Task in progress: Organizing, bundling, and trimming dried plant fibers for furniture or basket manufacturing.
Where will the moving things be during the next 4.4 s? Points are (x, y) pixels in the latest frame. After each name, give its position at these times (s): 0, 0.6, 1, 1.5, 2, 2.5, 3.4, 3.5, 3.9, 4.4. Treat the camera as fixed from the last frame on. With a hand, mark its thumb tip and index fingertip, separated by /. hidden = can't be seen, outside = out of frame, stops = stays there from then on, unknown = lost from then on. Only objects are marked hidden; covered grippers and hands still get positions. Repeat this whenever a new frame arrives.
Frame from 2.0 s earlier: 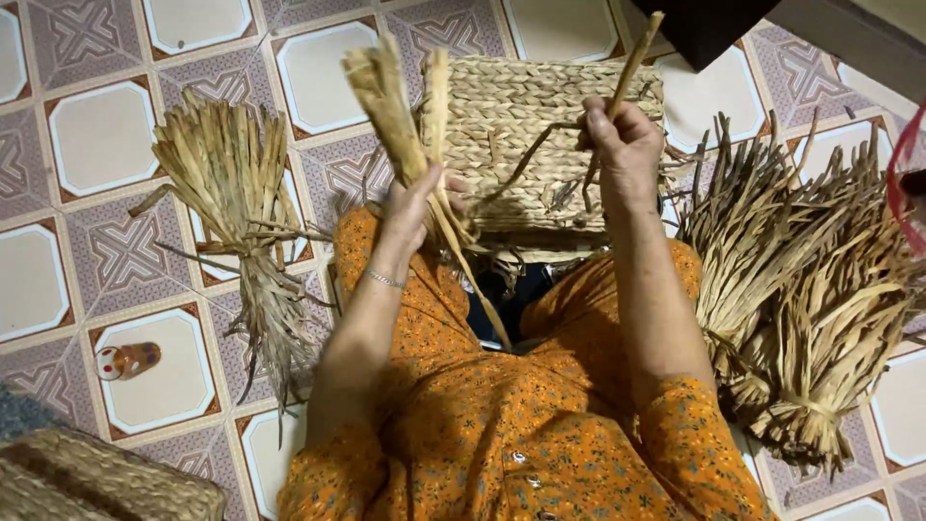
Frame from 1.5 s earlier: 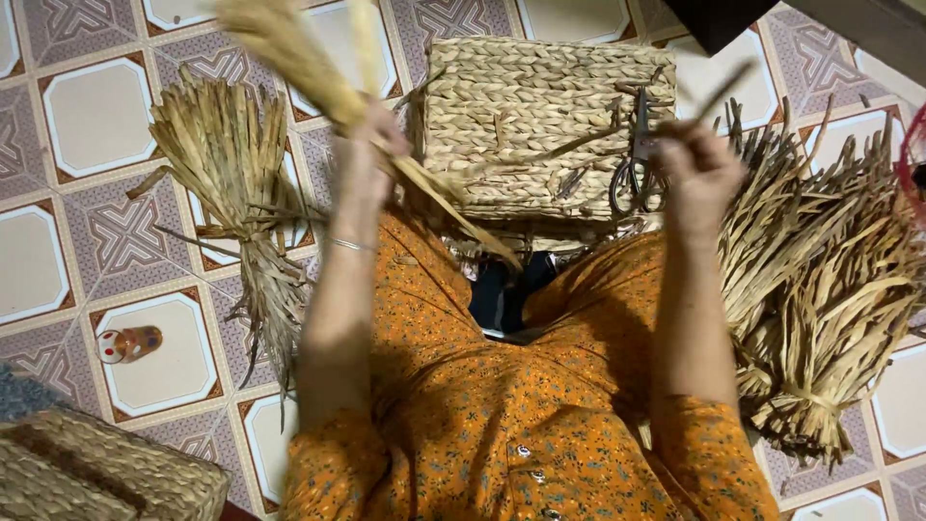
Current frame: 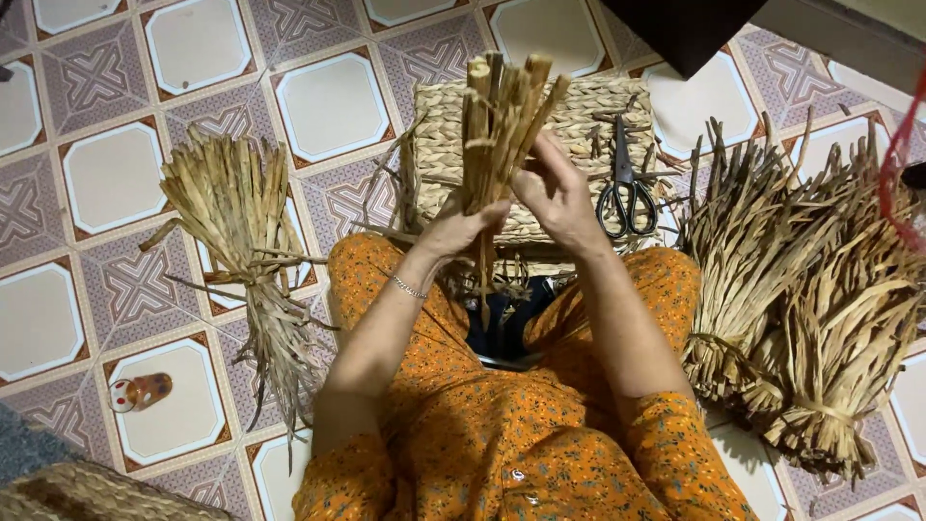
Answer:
loose bunch of dried fibers: (492, 152) (582, 144) (630, 138) (599, 161) (563, 191) (556, 185) (563, 141) (544, 129) (339, 108) (434, 231)
left hand: (510, 213)/(510, 206) (507, 222)/(510, 196) (441, 169)/(445, 151) (546, 201)/(534, 134) (533, 181)/(547, 156) (544, 170)/(556, 138) (534, 215)/(535, 185) (526, 187)/(529, 180) (330, 74)/(358, 93) (306, 276)/(350, 277)
right hand: (514, 183)/(519, 132) (586, 106)/(578, 113) (749, 84)/(723, 84) (561, 171)/(567, 163) (525, 199)/(536, 183) (509, 206)/(521, 181) (526, 173)/(545, 117) (529, 176)/(553, 91) (464, 219)/(459, 177) (482, 184)/(473, 185)

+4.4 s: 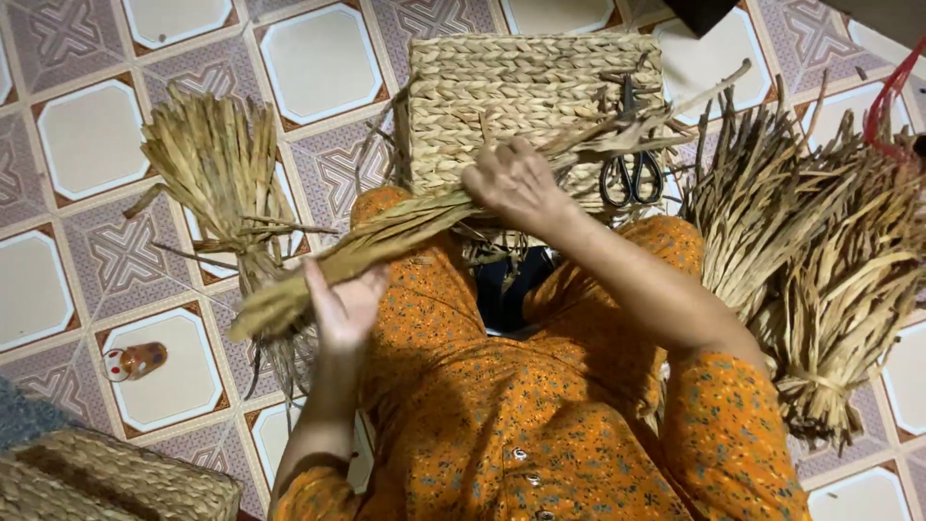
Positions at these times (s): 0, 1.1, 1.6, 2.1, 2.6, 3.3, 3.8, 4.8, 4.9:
loose bunch of dried fibers: (441, 213) (440, 194) (426, 198) (413, 190) (410, 188) (423, 199) (430, 226) (430, 215) (429, 215)
black scissors: (629, 152) (643, 159) (632, 160) (651, 161) (516, 256) (550, 233) (529, 248) (542, 242) (542, 241)
left hand: (307, 257)/(353, 259) (467, 190)/(465, 176) (454, 186)/(440, 160) (443, 182)/(439, 178) (441, 175)/(432, 167) (456, 190)/(453, 184) (473, 200)/(460, 165) (450, 188)/(454, 175) (450, 189)/(453, 174)
right hand: (493, 164)/(484, 165) (623, 171)/(648, 148) (630, 197)/(645, 183) (644, 183)/(640, 170) (535, 273)/(508, 235) (551, 251)/(533, 234) (543, 268)/(521, 229) (550, 259)/(535, 226) (551, 264)/(535, 228)

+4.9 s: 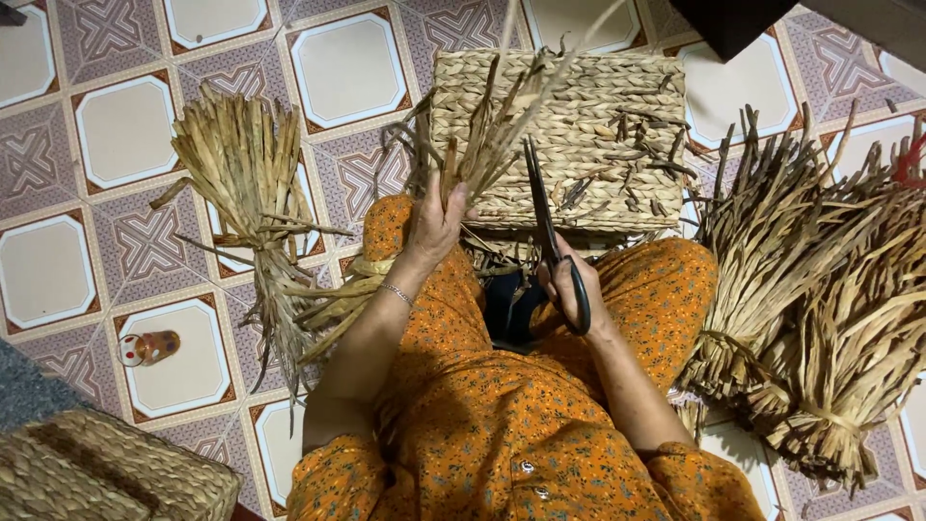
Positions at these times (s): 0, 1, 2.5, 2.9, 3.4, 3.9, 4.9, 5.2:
black scissors: (550, 243) (530, 250) (560, 233) (557, 227) (638, 186) (665, 192) (628, 199) (605, 231)
left hand: (461, 189)/(464, 175) (467, 196)/(475, 181) (470, 198)/(479, 191) (476, 207)/(484, 197) (465, 208)/(471, 188) (464, 208)/(458, 206) (462, 203)/(450, 177) (476, 209)/(463, 149)
right hand: (558, 266)/(544, 231) (534, 274)/(532, 233) (567, 252)/(565, 214) (556, 245)/(555, 216) (663, 194)/(614, 193) (683, 198)/(645, 182) (643, 206)/(606, 210) (608, 250)/(606, 203)

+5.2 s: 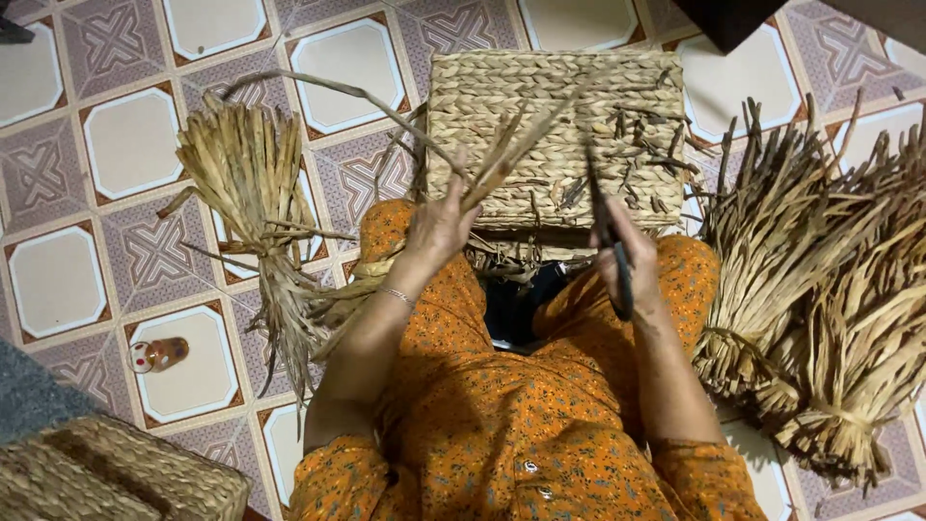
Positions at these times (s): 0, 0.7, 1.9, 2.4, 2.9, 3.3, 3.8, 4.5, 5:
loose bunch of dried fibers: (441, 224) (428, 255) (424, 265) (426, 207) (406, 201) (416, 210) (432, 215) (429, 207) (391, 202)
black scissors: (605, 224) (545, 174) (571, 140) (652, 138) (579, 171) (568, 167) (549, 161) (513, 248) (542, 217)
left hand: (475, 206)/(458, 146) (462, 224)/(498, 198) (460, 238)/(502, 209) (456, 183)/(454, 200) (419, 165)/(437, 179) (447, 188)/(448, 177) (466, 191)/(471, 191) (463, 183)/(457, 184) (407, 166)/(421, 172)
right hand: (609, 244)/(606, 196) (541, 210)/(552, 150) (555, 157)/(575, 130) (643, 127)/(631, 148) (573, 196)/(598, 168) (530, 189)/(550, 162) (504, 178)/(534, 140) (523, 250)/(499, 238) (531, 217)/(527, 214)

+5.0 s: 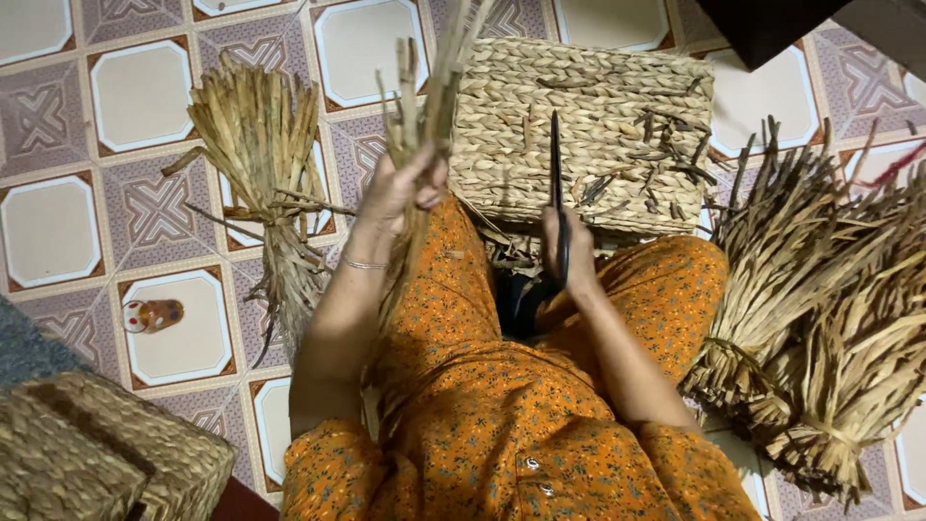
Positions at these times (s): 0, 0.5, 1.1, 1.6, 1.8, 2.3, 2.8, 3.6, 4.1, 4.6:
loose bunch of dried fibers: (417, 181) (344, 190) (467, 171) (470, 171) (445, 168) (426, 148) (332, 184) (397, 165) (421, 160) (406, 197)
black scissors: (558, 214) (582, 170) (591, 155) stops
left hand: (437, 146)/(450, 154) (321, 163)/(371, 154) (531, 127)/(523, 85) (456, 255)/(423, 126) (427, 244)/(384, 143) (369, 167)/(367, 154) (357, 194)/(363, 200) (416, 152)/(432, 143) (448, 196)/(461, 199) (431, 227)/(440, 224)
right hand: (549, 213)/(543, 210) (574, 196)/(596, 168) (469, 248)/(482, 159) (455, 146)/(459, 146) (444, 129)/(447, 135) (498, 80)/(500, 80) (481, 227)/(497, 208) (500, 205)/(496, 204) (487, 181)/(463, 180) (545, 146)/(540, 143)

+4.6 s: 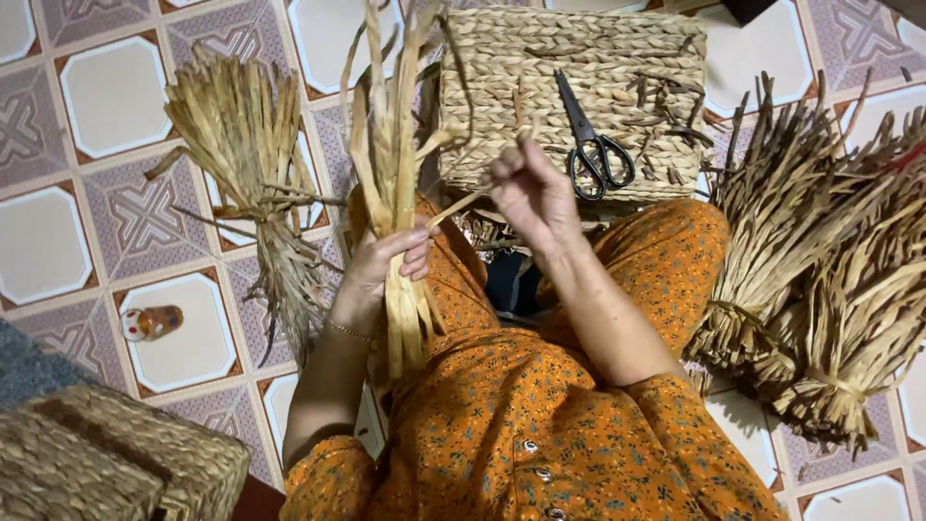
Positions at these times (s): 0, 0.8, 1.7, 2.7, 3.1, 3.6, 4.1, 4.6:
loose bunch of dried fibers: (394, 203) (402, 188) (693, 254) (654, 283) (908, 487) (691, 480) (681, 485) hidden
left hand: (421, 232)/(430, 228) (426, 233)/(430, 225) (531, 283)/(550, 259) (639, 252)/(654, 249) (638, 219)/(705, 221) (614, 246)/(667, 212) (581, 219)/(621, 168) (425, 145)/(418, 120)
right hand: (533, 144)/(528, 142) (650, 98)/(614, 109) (822, 215)/(806, 192) (637, 297)/(678, 251) (919, 508)/(907, 500) (688, 488)/(691, 469) (668, 479)/(687, 475) (714, 497)/(726, 494)

